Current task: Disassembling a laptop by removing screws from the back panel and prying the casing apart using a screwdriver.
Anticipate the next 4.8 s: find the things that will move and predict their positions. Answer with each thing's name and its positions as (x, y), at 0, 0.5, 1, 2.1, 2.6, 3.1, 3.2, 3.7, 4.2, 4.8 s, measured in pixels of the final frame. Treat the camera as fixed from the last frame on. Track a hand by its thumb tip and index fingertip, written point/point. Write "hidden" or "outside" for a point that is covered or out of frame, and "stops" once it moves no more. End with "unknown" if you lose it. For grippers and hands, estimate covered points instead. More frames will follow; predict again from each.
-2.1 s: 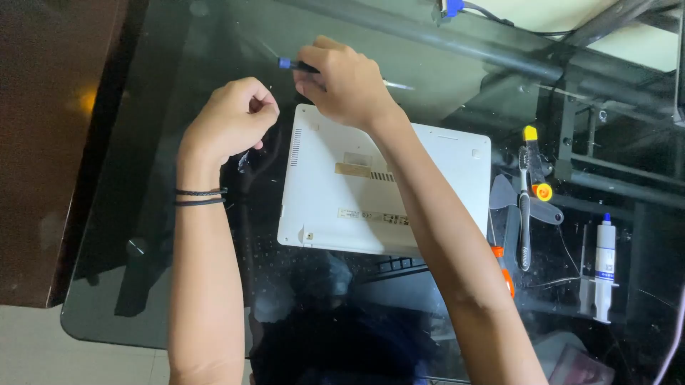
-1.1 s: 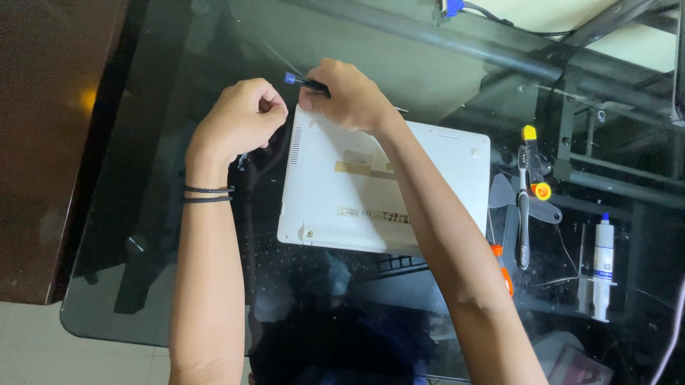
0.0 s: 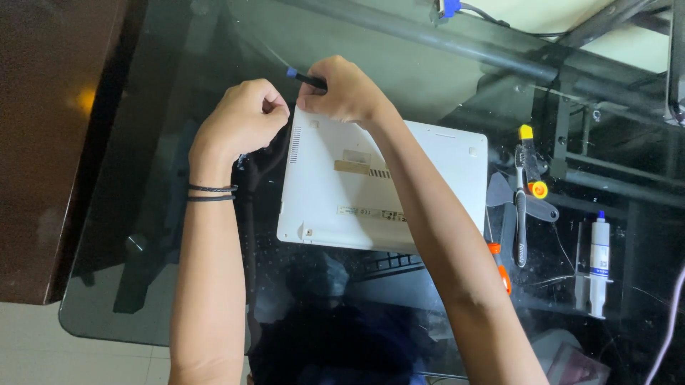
black precision screwdriver with blue cap: (330, 87) (332, 87) (336, 89) (397, 102) (375, 151) (335, 193) (330, 197) (313, 198) (334, 196) (337, 195)
left hand: (275, 111)/(276, 124) (278, 108)/(279, 122) (275, 109)/(280, 121) (295, 110)/(293, 119) stops
right hand: (309, 104)/(311, 107) (315, 103)/(312, 111) (312, 98)/(306, 106) (385, 113)/(383, 120) (343, 172)/(343, 171) (307, 226)/(303, 222) (301, 230)/(299, 225) (286, 233)/(288, 230) (305, 236)/(302, 230) (307, 231)/(304, 227)

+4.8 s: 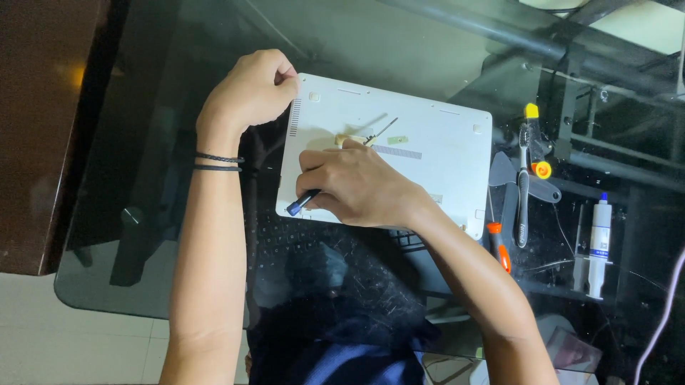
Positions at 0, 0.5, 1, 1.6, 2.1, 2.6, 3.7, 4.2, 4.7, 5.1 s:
black precision screwdriver with blue cap: (337, 169) (345, 166) (494, 156) (531, 125) (533, 116) (527, 106) (528, 106) (536, 108) (603, 73) (522, 112)
left hand: (295, 83)/(293, 91) (293, 82)/(292, 92) (295, 79)/(294, 94) (397, 137)/(392, 144) (400, 150)/(390, 161) (398, 151)/(387, 160) (398, 152)/(386, 164) (398, 152)/(387, 163) (410, 128)/(410, 132) (447, 110)/(446, 113)
right hand: (305, 205)/(303, 201) (318, 196)/(316, 190) (462, 177)/(453, 173) (508, 127)/(503, 128) (498, 111)/(496, 121) (497, 109)/(507, 120) (494, 117)/(499, 121) (503, 115)/(498, 119) (582, 54)/(554, 66) (461, 106)/(470, 102)

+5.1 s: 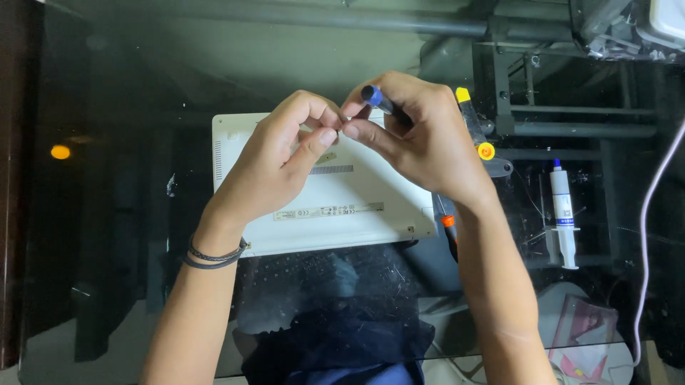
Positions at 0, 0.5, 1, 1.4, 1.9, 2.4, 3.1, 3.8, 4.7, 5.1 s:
black precision screwdriver with blue cap: (401, 115) (402, 120) (409, 102) (331, 93) (321, 106) (321, 108) (321, 110) (322, 109) (377, 93) (415, 86)
left hand: (331, 129)/(336, 131) (337, 118)/(332, 118) (378, 165)/(378, 172) (306, 124)/(306, 149) (285, 135)/(298, 156) (284, 137)/(299, 159) (283, 138)/(299, 160) (284, 136)/(300, 159) (314, 128)/(320, 131) (308, 102)/(312, 111)
right hand: (342, 124)/(350, 117) (345, 115)/(350, 120) (367, 103)/(362, 101) (438, 42)/(435, 58) (368, 95)/(368, 110) (368, 102)/(365, 121) (372, 112)/(358, 121) (377, 101)/(361, 104) (388, 78)/(402, 67) (424, 49)/(421, 44)

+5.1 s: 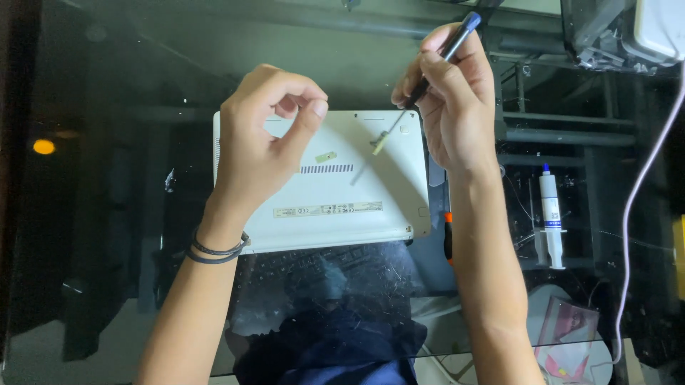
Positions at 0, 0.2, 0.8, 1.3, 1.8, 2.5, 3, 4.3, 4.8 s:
black precision screwdriver with blue cap: (420, 89) (410, 109) (368, 96) (336, 95) (334, 91) (329, 92) (332, 90) (340, 85) (341, 88)
left hand: (319, 101)/(321, 109) (323, 100)/(328, 107) (298, 110)/(305, 120) (281, 141)/(264, 127) (282, 141)/(259, 131) (286, 141)/(266, 123) (284, 141)/(267, 123) (283, 114)/(290, 119) (275, 115)/(282, 126)
right hand: (429, 54)/(426, 50) (369, 90)/(366, 83) (328, 90)/(328, 90) (293, 107)/(298, 113) (301, 106)/(302, 118) (300, 110)/(293, 116) (299, 103)/(291, 113) (366, 59)/(380, 54) (367, 59)/(381, 55)

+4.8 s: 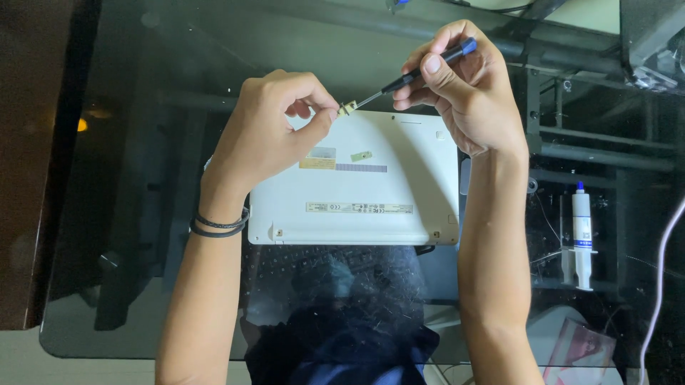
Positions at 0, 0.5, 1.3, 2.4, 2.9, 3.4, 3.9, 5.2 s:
black precision screwdriver with blue cap: (392, 88) (397, 89) (432, 96) (324, 88) (317, 70) (311, 59) (309, 56) (319, 68)
tiny dark screw: (340, 109) (343, 112) hidden hidden hidden hidden hidden (262, 107)
left hand: (325, 109)/(330, 120) (334, 113)/(335, 121) (311, 103)/(312, 108) (253, 119)/(250, 111) (250, 121)/(250, 114) (251, 121)/(247, 118) (250, 120)/(244, 120) (246, 100)/(245, 114)
right hand: (422, 61)/(436, 58) (426, 63)/(439, 59) (435, 42)/(436, 43) (272, 93)/(273, 97) (263, 97)/(272, 102) (262, 92)/(268, 99) (270, 89)/(264, 109) (267, 73)/(281, 82)

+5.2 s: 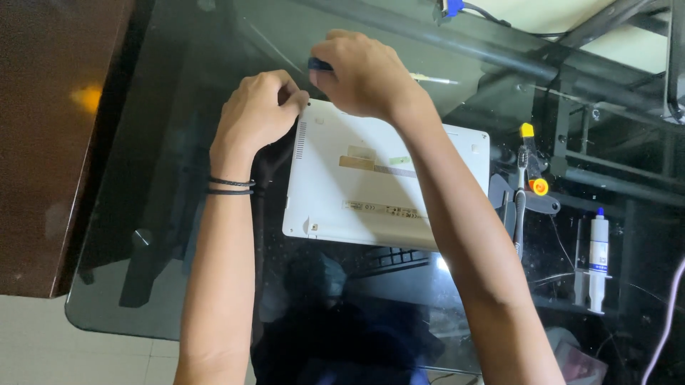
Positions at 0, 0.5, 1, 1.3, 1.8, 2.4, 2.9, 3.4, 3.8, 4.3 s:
black precision screwdriver with blue cap: (375, 73) (480, 87) (536, 144) (558, 153) (568, 163) (568, 163) (557, 173) (554, 179) (609, 191) (593, 208)
tiny dark screw: hidden hidden hidden hidden hidden (504, 185) (496, 192) (499, 191) (509, 185) (523, 178)
left hand: (298, 95)/(294, 109) (306, 96)/(296, 107) (308, 96)/(299, 101) (307, 97)/(298, 104) (304, 102)/(299, 103) (469, 198)/(479, 177) (496, 200)/(492, 193) (501, 185)/(490, 193) (490, 150)/(486, 155) (513, 177)/(514, 174)
right hand: (324, 72)/(335, 81) (537, 47)/(494, 66) (600, 112)/(570, 113) (624, 131)/(596, 123) (636, 142)/(605, 130) (643, 151)/(621, 134) (630, 162)/(629, 147) (631, 168)/(628, 156) (665, 144)/(648, 142) (519, 195)/(542, 172)

